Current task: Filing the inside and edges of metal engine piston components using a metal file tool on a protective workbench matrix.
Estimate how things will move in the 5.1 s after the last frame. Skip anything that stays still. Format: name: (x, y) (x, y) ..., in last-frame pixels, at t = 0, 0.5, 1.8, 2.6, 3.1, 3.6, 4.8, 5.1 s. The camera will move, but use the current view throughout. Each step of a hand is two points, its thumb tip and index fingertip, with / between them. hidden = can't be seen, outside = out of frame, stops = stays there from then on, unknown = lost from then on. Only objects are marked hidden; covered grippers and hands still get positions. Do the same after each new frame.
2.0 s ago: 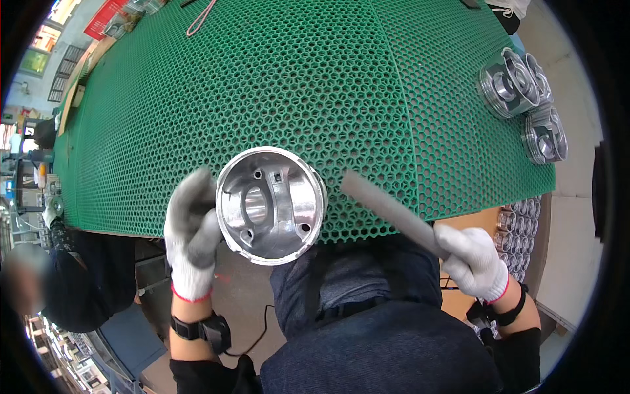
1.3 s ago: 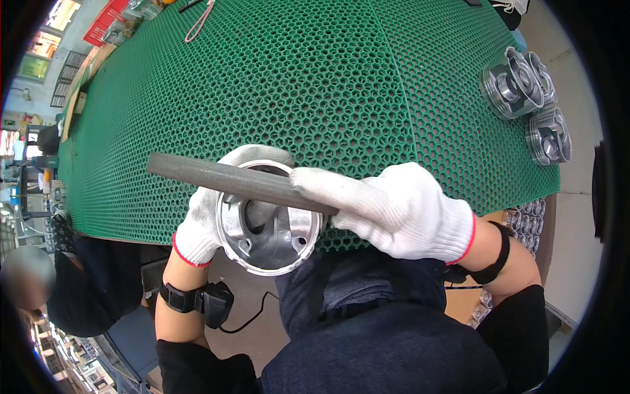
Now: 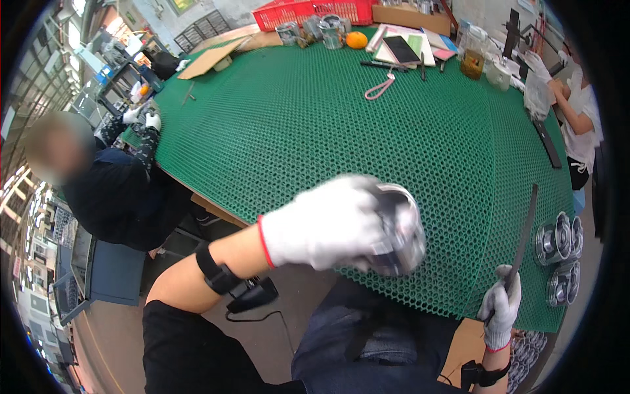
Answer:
flat metal file: (525, 236) (513, 233) (478, 227) (407, 316) (431, 296) (479, 237) (410, 250) (501, 230)
metal engine piston: (392, 230) (201, 129) (248, 136) stops
metal engine piston: (563, 285) (563, 285) (456, 258) (413, 273) (419, 276) (411, 234) (412, 280) (415, 279)
left hand: (366, 254)/(375, 236) (235, 147)/(231, 122) (368, 240)/(371, 215) (421, 264)/(426, 247) (436, 266)/(426, 248) (405, 272)/(356, 195) (417, 258)/(419, 249) (399, 264)/(416, 231)
right hand: (497, 288)/(499, 268) (483, 281)/(485, 265) (468, 308)/(454, 283) (435, 353)/(439, 326) (458, 333)/(463, 300) (481, 293)/(489, 261) (439, 301)/(443, 261) (495, 286)/(492, 258)

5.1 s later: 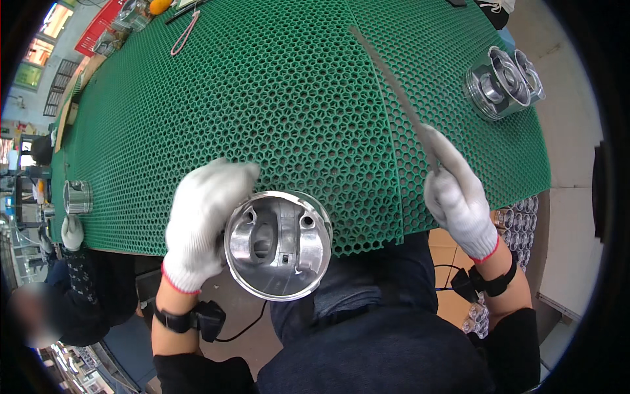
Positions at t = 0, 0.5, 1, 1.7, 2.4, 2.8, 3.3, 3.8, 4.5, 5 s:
flat metal file: (403, 98) (439, 96) (528, 117) (532, 104) (402, 144) (267, 197) (323, 240) (393, 129) (272, 203) (236, 198)
metal engine piston: (279, 244) (289, 249) (103, 185) (83, 192) (83, 192) (83, 192) (83, 192) (83, 192) (83, 192) hidden
metal engine piston: (496, 86) (496, 86) (496, 86) (506, 97) (275, 195) (259, 214) (262, 243) (216, 203) (256, 208) (253, 235)
left hand: (262, 225)/(256, 175) (268, 282)/(286, 264) (90, 174)/(90, 166) (216, 275)/(198, 249) (247, 217)/(234, 171) (268, 202)/(258, 164) (276, 233)/(274, 182) (202, 194)/(161, 160) (252, 203)/(249, 163) (257, 199)/(270, 176)
right hand: (432, 182)/(413, 138) (448, 192)/(446, 134) (506, 142)/(496, 119) (508, 111)/(507, 90) (421, 228)/(417, 171) (355, 247)/(333, 204) (392, 263)/(366, 236) (430, 207)/(419, 159) (364, 253)/(340, 212) (336, 248)/(301, 211)

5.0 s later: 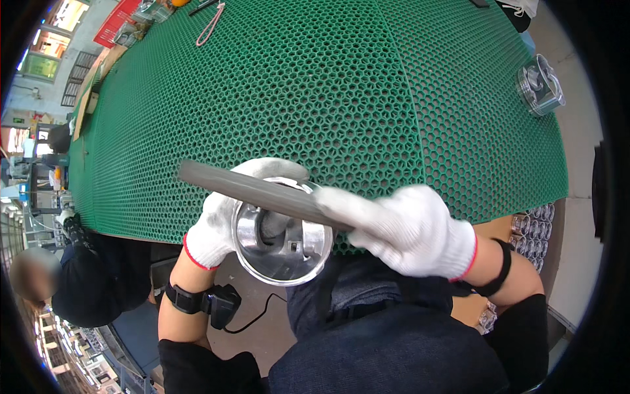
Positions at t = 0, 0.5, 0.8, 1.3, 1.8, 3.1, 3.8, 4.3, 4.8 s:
flat metal file: (264, 194) (320, 127) (451, 96) (462, 101) (543, 60) (418, 217) (300, 211) (292, 156) (391, 148)
metal engine piston: (282, 232) (281, 236) (288, 232) (273, 201) (102, 173) (106, 174) (106, 174) (106, 174) hidden
metal engine piston: (540, 87) (540, 87) (540, 87) (540, 87) (531, 89) (301, 199) (302, 233) (299, 234) (299, 191)
left hand: (287, 195)/(298, 172) (282, 225)/(276, 171) (237, 255)/(243, 211) (245, 245)/(245, 214) (126, 191)/(118, 171) (264, 226)/(233, 176) (316, 213)/(319, 175) (310, 218)/(305, 166) (309, 255)/(225, 170)
right hand: (361, 247)/(330, 209) (384, 197)/(370, 132) (475, 178)/(459, 130) (457, 191)/(460, 148) (546, 94)/(538, 78) (449, 273)/(448, 234) (385, 252)/(364, 214) (375, 205)/(350, 152) (434, 224)/(429, 175)

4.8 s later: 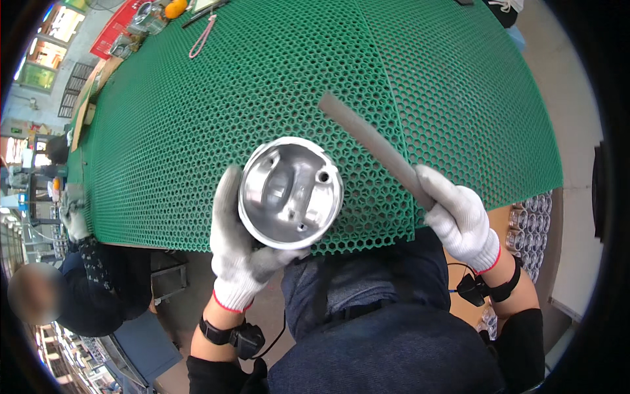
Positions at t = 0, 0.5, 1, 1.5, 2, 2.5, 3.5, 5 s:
flat metal file: (379, 150) (277, 218) (292, 182) (338, 55) (419, 85) stops
metal engine piston: (290, 193) (289, 213) (288, 229) (291, 229) (306, 228) (179, 151) (103, 200) hidden
left hand: (302, 254)/(221, 175) (289, 203)/(291, 158) (295, 211)/(294, 172) (298, 217)/(287, 153) (272, 344)/(281, 311) (172, 184)/(162, 166) (215, 199)/(206, 172) (198, 187)/(198, 170)
right hand: (423, 221)/(416, 173) (368, 257)/(342, 224) (374, 229)/(347, 178) (390, 120)/(378, 71) (559, 253)/(538, 209) (530, 284)/(549, 236) (498, 160)/(498, 143) (494, 158)/(496, 145)

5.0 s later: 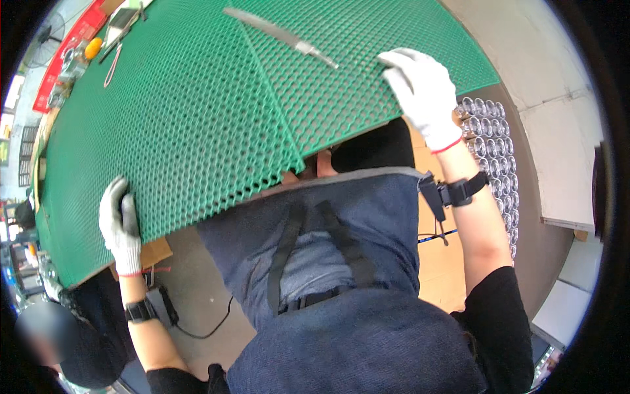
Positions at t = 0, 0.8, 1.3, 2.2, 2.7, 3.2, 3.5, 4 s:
metal engine piston: hidden hidden (549, 156) (509, 114) (514, 101) (492, 101) (499, 132) (518, 168)
metal engine piston: hidden hidden (547, 142) (501, 113) (497, 115) (482, 136) (469, 153) (516, 261)
metal engine piston: hidden hidden (554, 143) (508, 114) (504, 120) (477, 131) hidden hidden
left hand: (124, 198)/(120, 183) (116, 205)/(108, 193) (500, 160)/(514, 104) (429, 66)/(420, 37) (462, 97)/(479, 79) (468, 110)/(484, 98) (479, 104)/(493, 89) (507, 185)/(494, 146)
right hand: (387, 71)/(386, 59) (450, 204)/(451, 193) (424, 268)/(423, 267) (475, 178)/(469, 161) (462, 175)/(461, 162) (441, 184)/(439, 178) (449, 204)/(450, 192) (510, 230)/(523, 205)

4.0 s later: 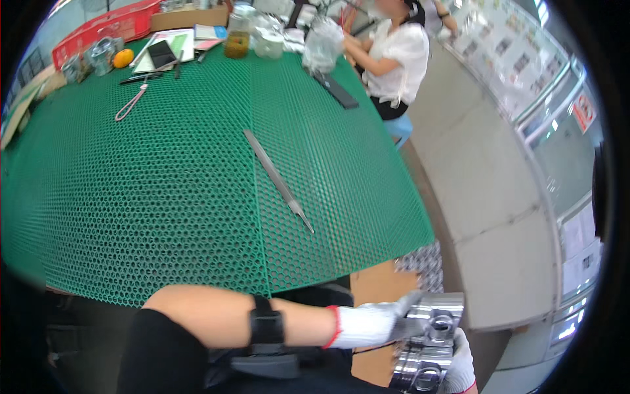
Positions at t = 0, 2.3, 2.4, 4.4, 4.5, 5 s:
flat metal file: (277, 178) (245, 303) (224, 290) (191, 305) (199, 324) (264, 322)
metal engine piston: (433, 317) (197, 288) (198, 287) (185, 270) (187, 285) (202, 299)
metal engine piston: (421, 366) (208, 171) stops
left hand: (423, 327)/(421, 301) (213, 276)/(208, 246) (212, 273)/(208, 245) (209, 266)/(210, 234) (220, 274)/(217, 246) (229, 276)/(226, 251)
right hand: (427, 353)/(441, 336) (303, 328)/(283, 300) (292, 322)/(272, 293) (271, 318)/(251, 296) (273, 331)/(254, 312) (321, 327)/(302, 307)

